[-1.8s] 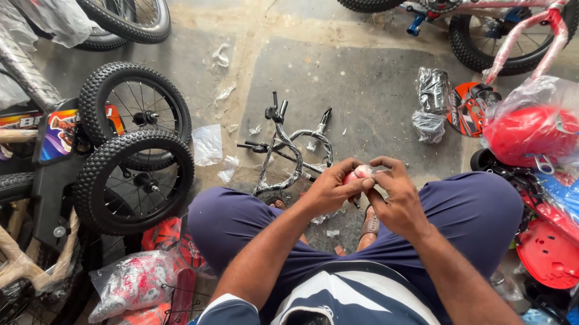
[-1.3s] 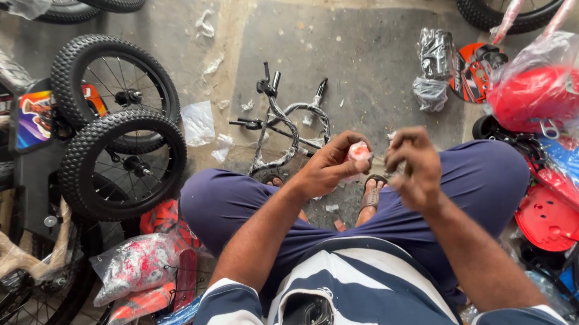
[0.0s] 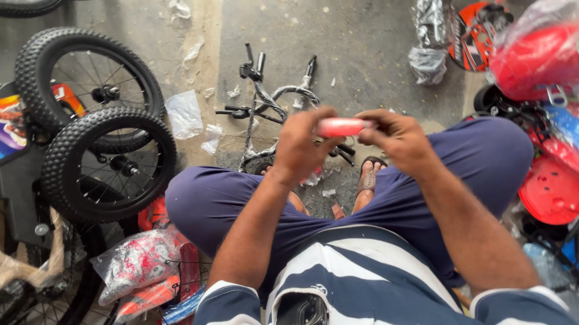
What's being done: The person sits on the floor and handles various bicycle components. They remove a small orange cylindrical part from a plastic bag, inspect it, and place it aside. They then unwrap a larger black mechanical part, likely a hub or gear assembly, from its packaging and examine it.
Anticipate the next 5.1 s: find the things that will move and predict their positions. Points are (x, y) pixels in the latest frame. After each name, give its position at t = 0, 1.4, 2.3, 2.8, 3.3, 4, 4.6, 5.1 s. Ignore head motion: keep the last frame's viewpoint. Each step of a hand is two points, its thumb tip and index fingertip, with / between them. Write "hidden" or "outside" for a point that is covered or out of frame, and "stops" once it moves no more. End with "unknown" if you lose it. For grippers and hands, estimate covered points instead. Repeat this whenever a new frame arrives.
orange handlebar grip in clear plastic: (342, 128) (320, 119) (349, 121) (360, 144) (350, 125) (345, 137) (339, 133) (346, 151)
thin dark rubber band: hidden hidden (384, 119) (372, 141) (364, 133) (362, 138) (351, 128) (371, 150)
left hand: (340, 141)/(332, 112) (335, 120)/(323, 110) (352, 132)/(344, 108) (356, 152)/(359, 137) (352, 133)/(355, 108) (342, 121)/(362, 126) (333, 124)/(349, 118) (353, 170)/(359, 144)
right hand: (362, 133)/(356, 118) (353, 154)/(357, 152) (382, 127)/(386, 100) (362, 154)/(365, 100) (373, 149)/(378, 125) (366, 149)/(371, 137) (442, 120)/(396, 130) (473, 133)/(394, 109)

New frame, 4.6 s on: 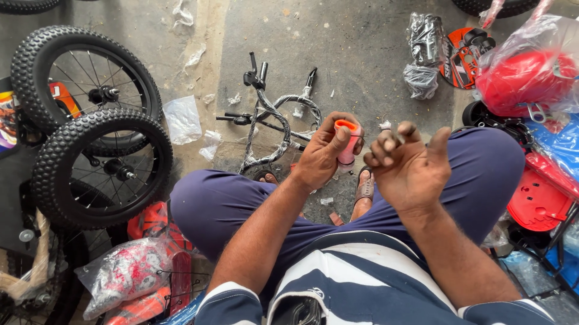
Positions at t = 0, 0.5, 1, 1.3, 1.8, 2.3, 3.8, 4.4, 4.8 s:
orange handlebar grip in clear plastic: (346, 140) (354, 158) (362, 156) (357, 151) (356, 159) (356, 155) (363, 169) (368, 162) (369, 165)
thin dark rubber band: (359, 135) (377, 158) hidden hidden hidden hidden hidden (388, 166) (390, 168)
left hand: (342, 130)/(357, 126) (360, 177)/(367, 151) (355, 162)/(358, 151) (351, 155)/(345, 147) (372, 172)/(376, 152) (374, 163)/(371, 160) (381, 187)/(381, 170) (360, 169)/(373, 161) (367, 177)/(379, 165)
right hand: (449, 132)/(404, 139) (479, 145)/(402, 119) (431, 186)/(385, 123) (365, 189)/(370, 149) (372, 180)/(367, 161) (365, 177)/(376, 156) (454, 156)/(409, 174) (507, 166)/(388, 152) (507, 161)/(387, 155)

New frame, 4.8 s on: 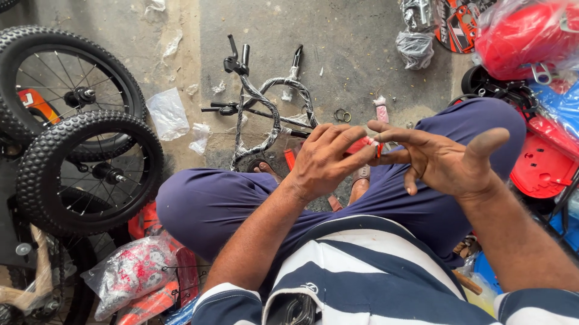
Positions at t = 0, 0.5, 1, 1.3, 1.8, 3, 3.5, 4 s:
orange handlebar grip in clear plastic: (364, 147) (367, 147) (366, 149) (359, 139) (357, 136) (367, 149) (358, 145) (355, 144)
thin dark rubber band: (385, 149) (387, 147) (375, 147) (366, 135) (366, 134) (373, 148) (364, 143) (365, 141)
left hand: (363, 160)/(373, 147) (361, 161)/(371, 147) (366, 158)/(370, 136) (362, 152)/(360, 123) (362, 150)/(362, 118) (364, 161)/(368, 140) (362, 160)/(361, 131) (361, 154)/(366, 128)
right hand: (510, 132)/(383, 135) (413, 152)/(381, 130) (388, 144)/(377, 129) (384, 151)/(388, 128) (384, 157)/(389, 150) (379, 144)/(376, 135) (374, 154)/(375, 144) (373, 154)/(372, 141)

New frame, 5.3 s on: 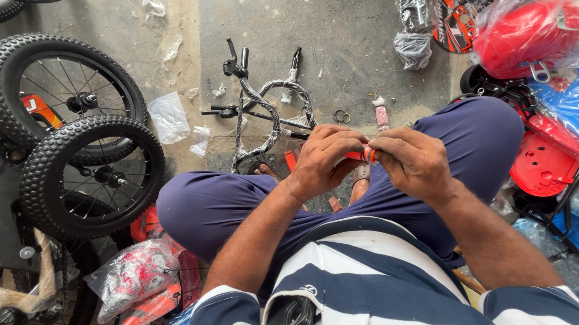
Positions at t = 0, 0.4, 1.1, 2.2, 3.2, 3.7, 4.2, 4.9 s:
orange handlebar grip in clear plastic: (361, 154) (360, 154) (351, 148) (347, 141) (422, 95) stops
thin dark rubber band: hidden hidden hidden hidden hidden hidden (337, 98) (343, 79)
left hand: (366, 165)/(365, 147) (365, 165)/(363, 142) (361, 158)/(360, 135) (339, 124)/(356, 136) (250, 86)/(268, 84) (260, 88)/(273, 86) (327, 98)/(325, 86) (303, 146)/(301, 148)
right hand: (371, 151)/(372, 140) (372, 154)/(374, 142) (380, 141)/(372, 137) (356, 145)/(360, 129) (352, 116)/(349, 111) (343, 113)/(344, 108) (344, 103)/(340, 93) (341, 74)/(336, 64)

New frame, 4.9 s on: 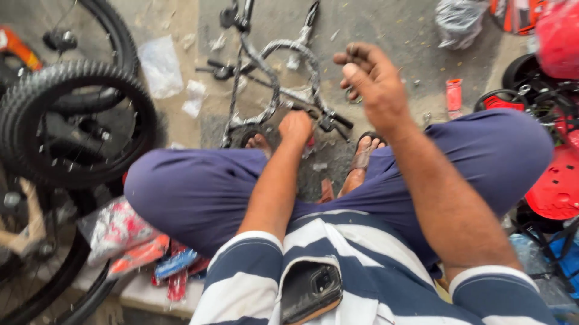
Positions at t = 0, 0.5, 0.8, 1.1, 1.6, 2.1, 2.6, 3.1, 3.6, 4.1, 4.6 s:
pinkish-red handlebar grip in clear plastic: (311, 142) (311, 153) (305, 106) (318, 123) (310, 102) (310, 96) (309, 93) (309, 95) (312, 95) (310, 95) (304, 114)
thin dark rubber band: (350, 76) (358, 60) (363, 47) (361, 51) hidden hidden hidden hidden hidden hidden hidden
left hand: (304, 121)/(302, 122) (312, 134)/(306, 131) (311, 114)/(295, 107) (298, 136)/(291, 122) (284, 112)/(290, 83) (282, 86)/(295, 79) (285, 88)/(286, 86) (292, 97)/(294, 87) (296, 108)/(292, 82) (298, 101)/(299, 82) (310, 129)/(318, 90)
right hand: (350, 68)/(348, 50) (350, 67)/(358, 50) (353, 57)/(363, 35) (351, 74)/(359, 41) (331, 105)/(333, 70) (332, 89)/(328, 70) (325, 94)/(323, 75) (335, 86)/(342, 61) (335, 92)/(342, 61) (330, 95)/(338, 66) (332, 109)/(324, 99)

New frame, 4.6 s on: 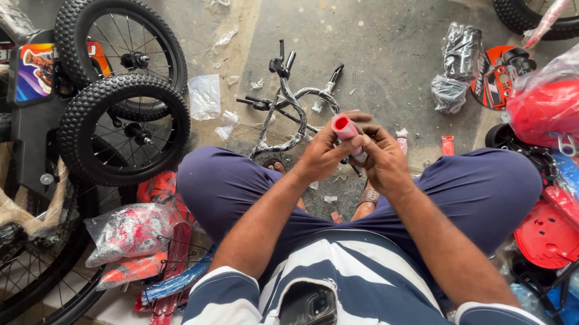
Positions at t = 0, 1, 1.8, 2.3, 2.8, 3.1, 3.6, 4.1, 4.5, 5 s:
pinkish-red handlebar grip in clear plastic: (348, 135) (350, 137) (336, 123) (345, 122) (349, 121) (358, 133) (365, 130) (360, 128) (362, 139) (357, 143)
thin dark rubber band: hidden hidden hidden (365, 112) (407, 126) (391, 140) (384, 141) (379, 141) (369, 136) (382, 155)
left hand: (359, 141)/(364, 117) (352, 148)/(348, 135) (331, 135)/(327, 119) (340, 131)/(332, 122) (347, 131)/(336, 122) (349, 141)/(346, 132) (367, 141)/(360, 134) (366, 136)/(370, 135) (369, 149)/(379, 127) (367, 153)/(372, 143)
right hand: (367, 138)/(360, 130) (389, 157)/(412, 116) (360, 140)/(360, 141) (359, 111)/(364, 110) (413, 131)/(410, 113) (378, 157)/(396, 112) (374, 151)/(384, 120) (376, 154)/(384, 149) (371, 151)/(375, 142) (390, 168)/(398, 165)

